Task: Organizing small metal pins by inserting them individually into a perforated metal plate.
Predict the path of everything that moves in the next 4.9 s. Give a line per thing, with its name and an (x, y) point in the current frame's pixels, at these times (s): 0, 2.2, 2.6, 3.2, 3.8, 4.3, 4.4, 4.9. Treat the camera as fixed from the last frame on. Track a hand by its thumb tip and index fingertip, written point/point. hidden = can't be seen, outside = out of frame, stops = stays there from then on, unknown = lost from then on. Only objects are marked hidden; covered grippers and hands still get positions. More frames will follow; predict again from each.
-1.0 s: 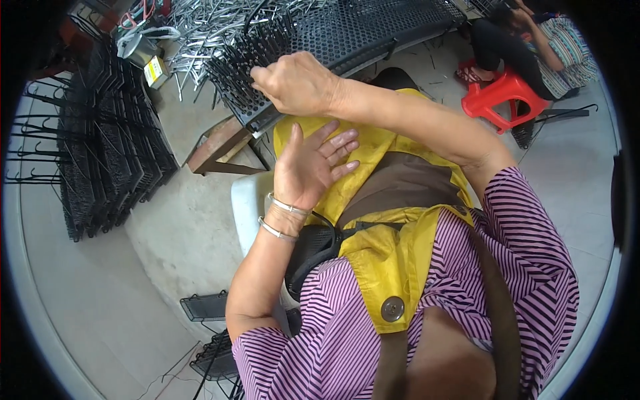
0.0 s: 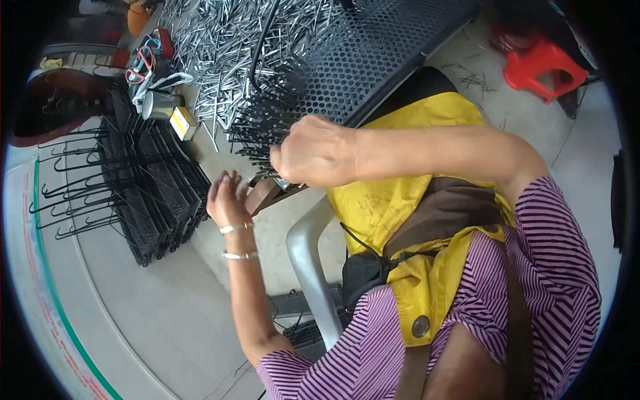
large bundle of silver metal pins: hidden hidden hidden (173, 34) (196, 28) (200, 35) (197, 37) (205, 50)
left hand: (224, 176)/(227, 171) (193, 35)/(192, 40) (173, 21)/(166, 29) (175, 25)/(175, 29) (200, 12)/(201, 16) (206, 23)/(206, 26) (204, 24)/(205, 25) (192, 39)/(194, 42)
right hand: (301, 169)/(295, 160) (311, 169)/(313, 165) (307, 155)/(318, 152) (314, 103)/(322, 100) (237, 44)/(236, 18) (247, 31)/(238, 23) (243, 34)/(236, 27) outside

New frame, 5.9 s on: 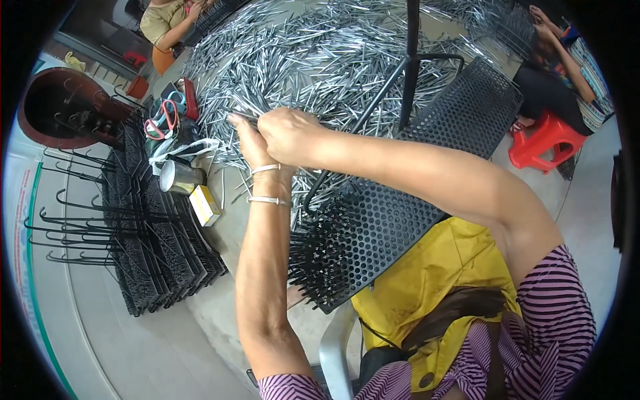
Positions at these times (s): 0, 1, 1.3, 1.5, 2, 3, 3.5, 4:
large bundle of silver metal pins: (256, 116) (271, 165) (412, 277) (420, 310) (415, 329) (405, 317) (399, 297) (401, 301)
small bunch of silver metal pins: hidden hidden hidden hidden hidden hidden (435, 231) (375, 151)
left hand: (230, 116)/(262, 109) (272, 119)/(284, 132) (428, 274)/(424, 270) (434, 304)/(433, 297) (432, 324)/(426, 320) (426, 312)/(423, 301) (418, 291)/(414, 287) (422, 300)/(419, 299)
right hand: (264, 133)/(273, 135) (267, 97)/(288, 70) (399, 179)/(362, 183) (392, 246)/(378, 254) (403, 289)/(392, 286) (415, 293)/(415, 288) (447, 207)/(442, 206) (384, 131)/(381, 128)

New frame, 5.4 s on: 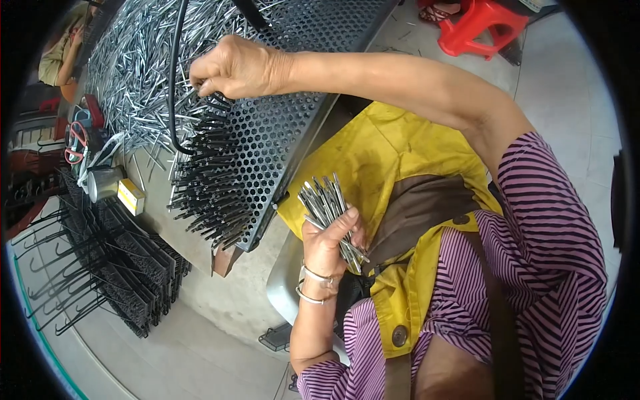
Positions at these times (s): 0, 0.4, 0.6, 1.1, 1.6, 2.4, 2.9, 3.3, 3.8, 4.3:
small bunch of silver metal pins: (205, 88) (207, 99) (213, 100) hidden hidden hidden hidden hidden hidden hidden
small bunch of silver metal pins: hidden hidden hidden hidden (340, 192) (248, 45) (225, 65) (210, 64) (200, 80) (213, 87)
left hand: (354, 213)/(348, 209) (355, 212)/(349, 211) (354, 212)/(348, 211) (341, 211)/(337, 201) (347, 208)/(344, 194) (353, 213)/(351, 215) stops
right hand: (201, 90)/(201, 88) (211, 102)/(220, 91) (217, 103)/(229, 94) (316, 177)/(323, 160) (331, 191)/(335, 185) (242, 34)/(248, 34) (218, 59)/(229, 56) (214, 55)/(224, 58) (213, 75)/(222, 71) (218, 81)/(215, 80)

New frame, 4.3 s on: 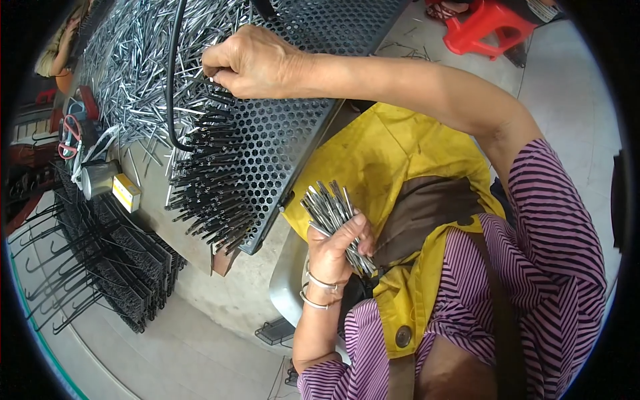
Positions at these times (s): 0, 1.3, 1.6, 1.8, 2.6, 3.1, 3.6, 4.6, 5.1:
large bundle of silver metal pins: (337, 224) (338, 224) (338, 225) (338, 226) (338, 226) (342, 228) (385, 217) (376, 217) (332, 219)
small bunch of silver metal pins: (214, 80) (215, 69) (211, 70) (211, 71) (204, 89) hidden hidden hidden hidden
right hand: (220, 74)/(217, 73) (202, 59)/(203, 58) (196, 60)/(199, 58) (190, 61)/(190, 59) (196, 88)/(199, 82) (303, 137)/(300, 123) (146, 116)/(137, 122) (192, 79)/(188, 80) outside

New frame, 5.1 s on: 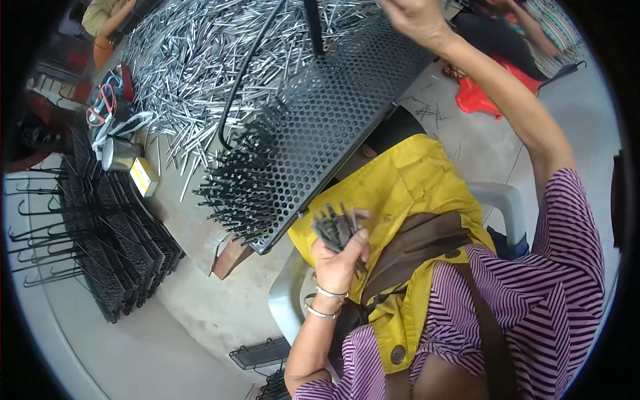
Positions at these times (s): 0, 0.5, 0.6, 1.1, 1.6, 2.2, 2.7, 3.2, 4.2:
black perforated metal plate rack: (330, 115) (330, 113) (327, 110) (318, 121) (300, 147) stops
large bundle of silver metal pins: (340, 235) (321, 216) (320, 217) (273, 255) (325, 257) (370, 273) (334, 239) (324, 242) (319, 241)
small bunch of silver metal pins: hidden hidden hidden hidden hidden hidden hidden (349, 222) (277, 99)
left hand: (367, 231)/(364, 224) (336, 200)/(326, 192) (329, 201)/(319, 193) (270, 239)/(267, 233) (335, 243)/(328, 237) (391, 274)/(388, 261) (359, 237)/(354, 222) (351, 236)/(345, 222) (335, 229)/(335, 236)
right hand: outside (442, 23)/(440, 23) (439, 24)/(441, 26) (434, 41)/(434, 46) (375, 147)/(367, 129) (339, 247)/(339, 262) (339, 223)/(335, 221) (340, 216)/(343, 216) (274, 83)/(274, 81)

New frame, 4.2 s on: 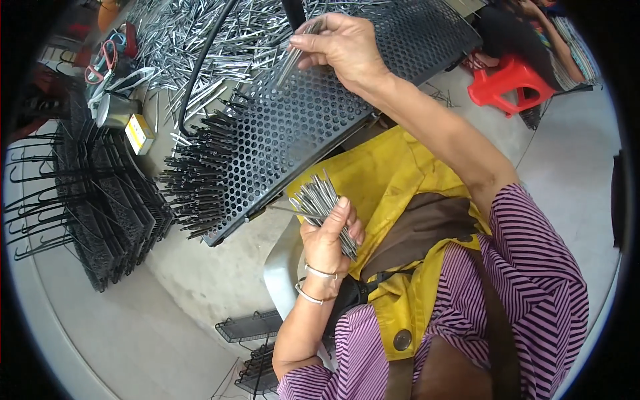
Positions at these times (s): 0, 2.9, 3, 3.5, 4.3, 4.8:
large bundle of silver metal pins: (326, 212) hidden (324, 211) (327, 211) (272, 210) (268, 209)
small bunch of silver metal pins: (296, 54) (236, 81) (231, 82) (247, 79) hidden hidden
right hand: (294, 37)/(294, 35) (233, 81)/(250, 67) (232, 86)/(249, 70) (241, 78)/(260, 74) (369, 226)/(365, 221) (400, 233)/(399, 225)

